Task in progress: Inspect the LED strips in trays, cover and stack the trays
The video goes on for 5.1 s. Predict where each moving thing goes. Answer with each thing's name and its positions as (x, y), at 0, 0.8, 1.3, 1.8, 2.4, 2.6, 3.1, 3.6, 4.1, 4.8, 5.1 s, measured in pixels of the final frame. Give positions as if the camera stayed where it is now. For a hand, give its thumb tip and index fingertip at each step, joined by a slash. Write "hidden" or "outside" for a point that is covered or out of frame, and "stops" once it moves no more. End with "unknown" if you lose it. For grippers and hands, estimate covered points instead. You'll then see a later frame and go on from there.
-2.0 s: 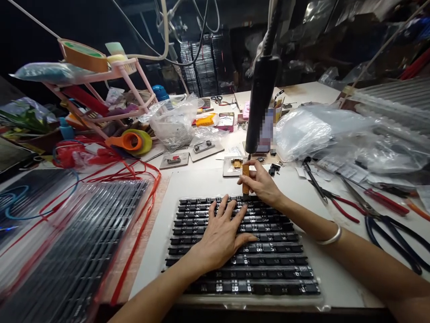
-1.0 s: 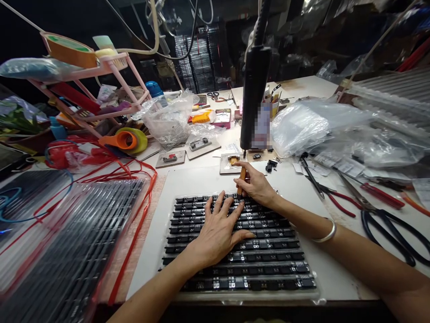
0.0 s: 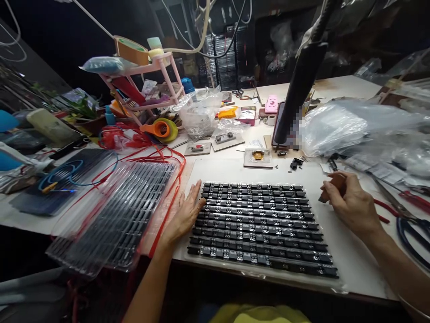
orange utility knife: (333, 188) (325, 188) (327, 190) (337, 201) (352, 217) (353, 218) (377, 230) (241, 266) (232, 260) (246, 230) (234, 222)
tray of black LED strips: (257, 225) (254, 222) (257, 221) (258, 221) (256, 219) (256, 219) (257, 219) (262, 217) stops
left hand: (205, 198)/(200, 181) (195, 193)/(197, 183) (195, 233)/(190, 210) (214, 258)/(194, 214) (215, 257)/(193, 213) (215, 256)/(196, 214) (214, 256)/(199, 216) (223, 262)/(214, 234) (221, 263)/(218, 245) (219, 263)/(215, 243) (220, 262)/(219, 246)

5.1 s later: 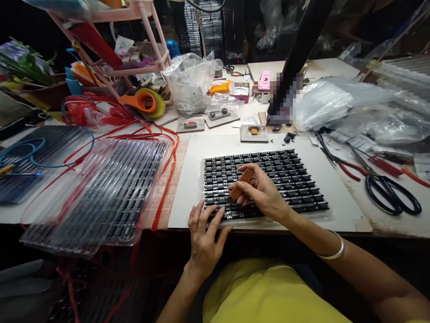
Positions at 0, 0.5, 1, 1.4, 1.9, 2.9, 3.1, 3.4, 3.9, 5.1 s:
orange utility knife: (241, 185) (236, 185) (236, 187) (246, 183) (239, 185) (238, 186) (241, 180) (233, 183) (233, 184) (255, 172)
left hand: (225, 224)/(225, 209) (224, 224)/(226, 210) (224, 224)/(225, 211) (234, 225)/(234, 210) (236, 224)/(235, 210) (235, 223)/(236, 211) (235, 224)/(236, 211) (236, 224)/(236, 211) (236, 224)/(235, 211) (228, 225)/(214, 203)
right hand: (238, 181)/(239, 172) (232, 184)/(238, 180) (232, 185)/(236, 181) (240, 178)/(242, 166) (233, 183)/(237, 177) (234, 184)/(238, 178) (235, 177)/(237, 166) (226, 181)/(225, 165) (226, 181)/(225, 170) (252, 172)/(252, 154)

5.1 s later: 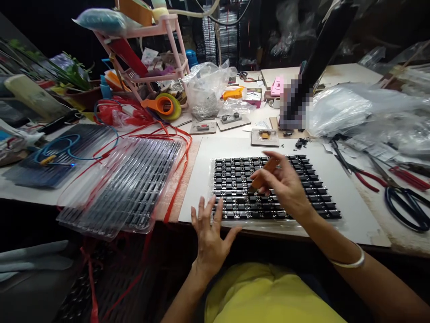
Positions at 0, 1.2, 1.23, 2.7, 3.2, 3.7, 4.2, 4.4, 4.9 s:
orange utility knife: (264, 174) (316, 206) (316, 206) (231, 191) (231, 192) (239, 185) (372, 188) (358, 194) (360, 189)
left hand: (235, 224)/(223, 201) (229, 234)/(233, 219) (229, 234)/(233, 219) (219, 227)/(224, 218) (219, 225)/(224, 217) (220, 227)/(226, 220) (228, 223)/(222, 206) (226, 220)/(220, 200) (239, 217)/(231, 191)
right hand: (261, 173)/(262, 156) (314, 201)/(315, 189) (314, 201)/(315, 189) (227, 191)/(228, 178) (228, 193)/(228, 180) (238, 186)/(240, 172) (354, 184)/(380, 170) (349, 191)/(364, 178) (354, 184)/(370, 174)

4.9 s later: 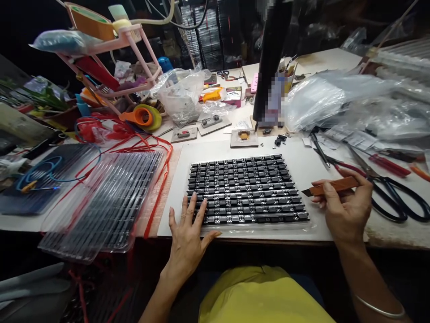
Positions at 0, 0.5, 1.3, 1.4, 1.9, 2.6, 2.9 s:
left hand: (217, 226)/(207, 200) (236, 229)/(231, 200) (241, 225)/(240, 199) (242, 225)/(241, 199) (246, 226)/(253, 208) (243, 234)/(254, 222) (237, 232)/(246, 223)

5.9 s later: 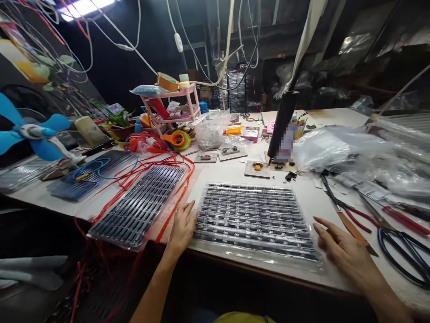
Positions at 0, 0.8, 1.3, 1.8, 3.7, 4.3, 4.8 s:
tray of black LED strips: (253, 221) (250, 232) (305, 262) outside hidden hidden hidden
clear plastic tray lid: (253, 218) (261, 231) (365, 289) outside hidden hidden hidden
covered tray of black LED strips: (140, 203) (140, 203) hidden hidden (133, 212) (84, 281) (77, 262)
left hand: (197, 210)/(197, 202) (210, 199)/(212, 194) unknown

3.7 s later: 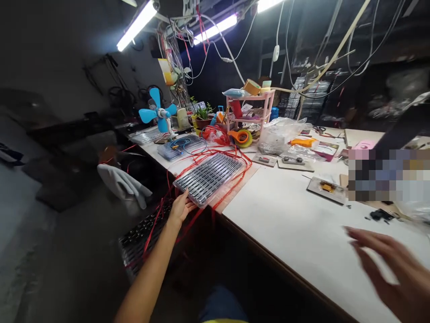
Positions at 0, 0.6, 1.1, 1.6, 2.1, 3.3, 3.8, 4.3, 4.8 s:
covered tray of black LED strips: (209, 177) (178, 205) (184, 189) (296, 245) (329, 246) (323, 256) (321, 238) (320, 226) (326, 227)
left hand: (189, 190)/(191, 191) (157, 230)/(154, 225) unknown
right hand: (337, 248)/(329, 229) (220, 177)/(218, 176) (219, 180)/(223, 176) (393, 276)/(382, 276) (413, 297)/(400, 269) outside (418, 266)/(412, 276) (403, 260)/(399, 247) (328, 267)/(329, 235)

